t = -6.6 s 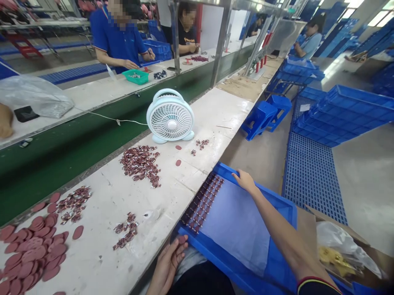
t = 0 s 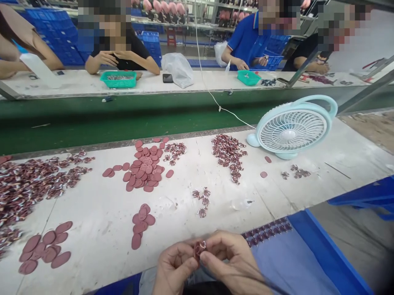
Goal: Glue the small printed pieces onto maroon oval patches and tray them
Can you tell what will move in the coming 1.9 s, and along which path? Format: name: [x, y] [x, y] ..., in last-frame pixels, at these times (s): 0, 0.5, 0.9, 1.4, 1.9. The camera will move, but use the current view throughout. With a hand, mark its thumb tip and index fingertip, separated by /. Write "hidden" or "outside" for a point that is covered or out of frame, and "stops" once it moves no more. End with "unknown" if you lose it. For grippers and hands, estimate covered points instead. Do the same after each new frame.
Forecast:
maroon oval patch: [199, 250] [199, 252] [203, 255] [204, 256] [206, 259]
small printed piece: [201, 247] [202, 250] [204, 252] [206, 253] [207, 255]
left hand: [198, 256]/[195, 257] [199, 259]/[195, 263] [202, 262]/[201, 268] [204, 263]/[204, 271] [205, 265]/[205, 276]
right hand: [200, 255]/[201, 253] [200, 262]/[204, 258] [204, 267]/[207, 256] [206, 264]/[208, 259] [209, 270]/[211, 261]

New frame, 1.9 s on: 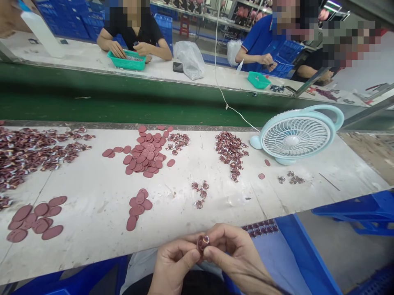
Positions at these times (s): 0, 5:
left hand: [202, 250]/[200, 260] [199, 242]/[200, 235]

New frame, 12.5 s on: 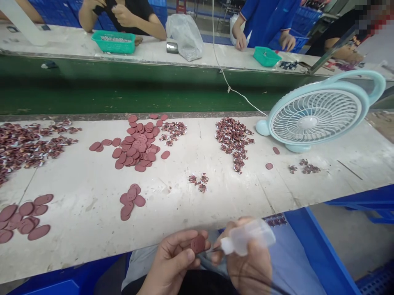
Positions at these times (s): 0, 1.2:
clear glue bottle: [249, 238] [241, 199]
maroon oval patch: [198, 243] [179, 238]
small printed piece: [202, 188] [206, 216]
left hand: [200, 247]/[196, 234] [177, 239]/[178, 229]
right hand: [254, 222]/[234, 216] [207, 220]/[202, 221]

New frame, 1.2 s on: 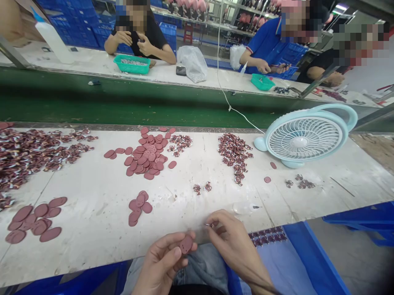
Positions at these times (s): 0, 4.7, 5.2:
left hand: [185, 244]/[184, 236] [208, 255]/[203, 241] [208, 255]/[203, 241]

